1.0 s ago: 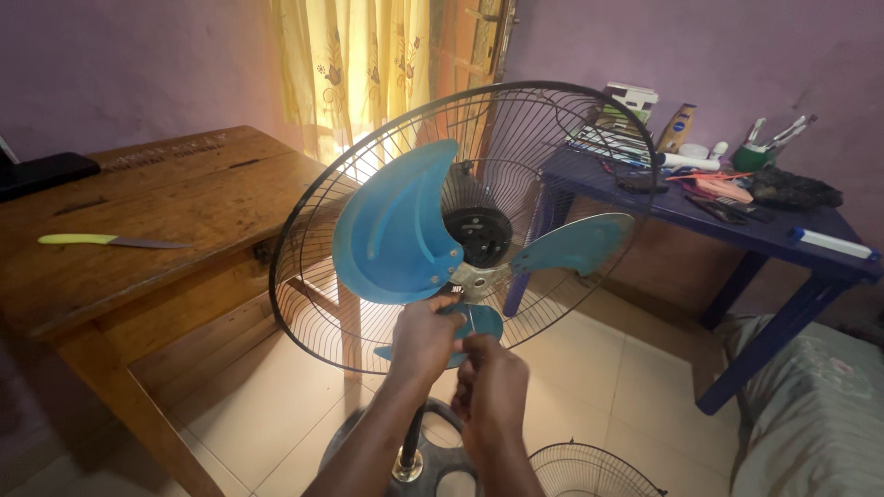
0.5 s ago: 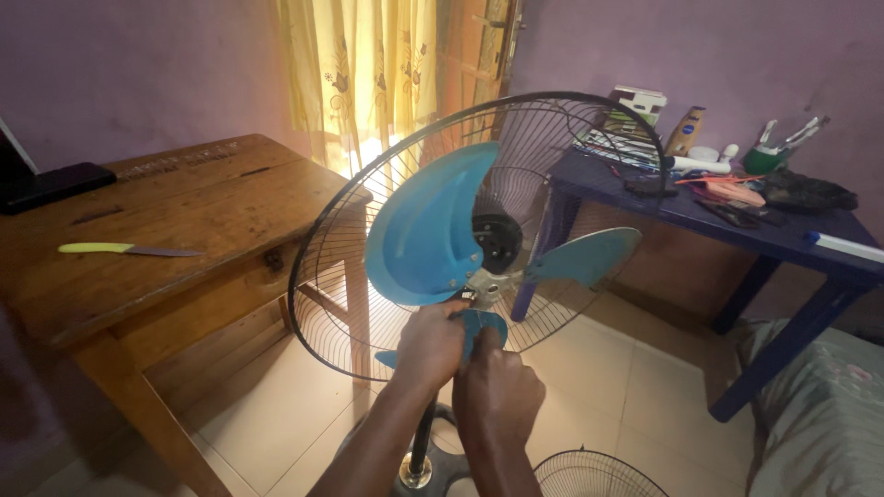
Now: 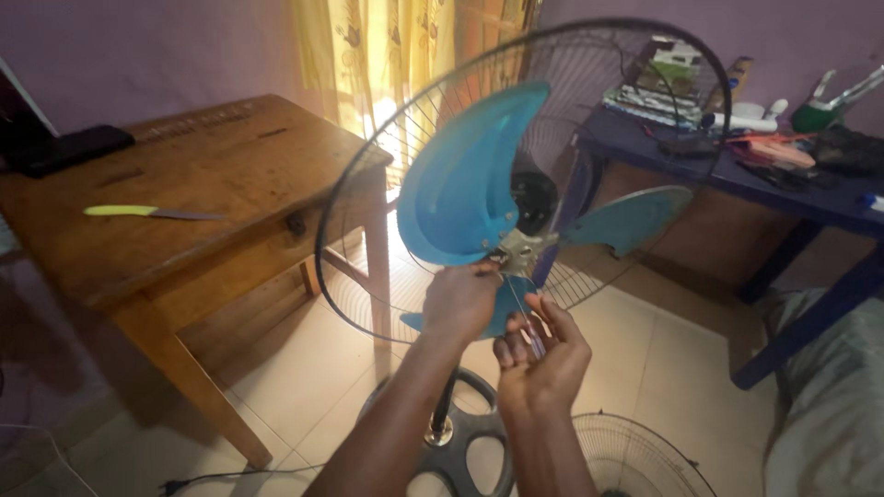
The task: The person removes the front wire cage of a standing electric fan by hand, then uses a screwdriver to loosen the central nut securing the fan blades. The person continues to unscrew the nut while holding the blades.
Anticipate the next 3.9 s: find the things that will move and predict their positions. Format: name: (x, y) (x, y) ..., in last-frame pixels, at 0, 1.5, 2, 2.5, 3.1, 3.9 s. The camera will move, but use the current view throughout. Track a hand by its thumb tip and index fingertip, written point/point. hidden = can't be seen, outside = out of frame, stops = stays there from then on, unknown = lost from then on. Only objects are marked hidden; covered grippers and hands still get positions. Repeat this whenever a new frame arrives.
small screwdriver with clear red handle: (530, 329) (516, 297) (516, 305) (524, 295) (528, 300) (541, 335)
left hand: (493, 277)/(498, 271) (485, 276)/(491, 257) (485, 283)/(490, 266) (497, 280)/(493, 246) (499, 277)/(516, 291) (494, 275)/(513, 282)
right hand: (551, 302)/(533, 299) (518, 296)/(514, 305) (525, 302)/(504, 316) (521, 298)/(528, 300) (527, 300)/(530, 291) (543, 344)/(545, 368)

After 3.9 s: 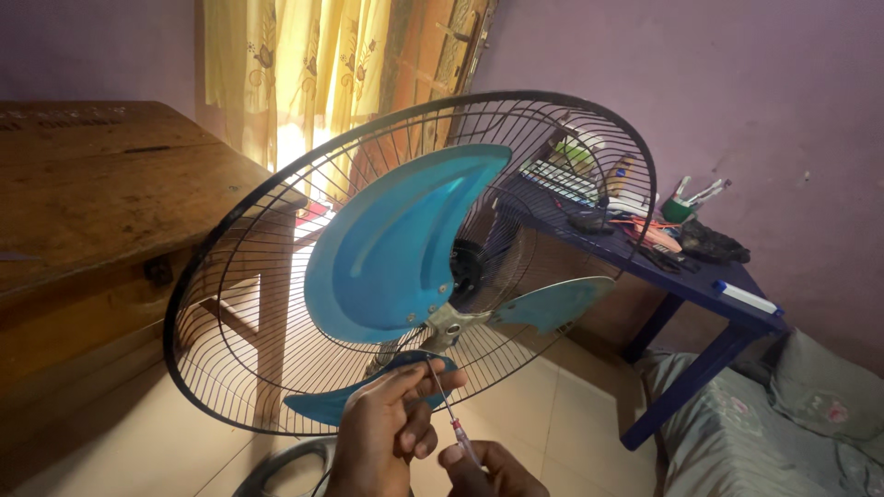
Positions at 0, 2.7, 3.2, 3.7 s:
small screwdriver with clear red handle: (456, 425) hidden (447, 428) (436, 432)

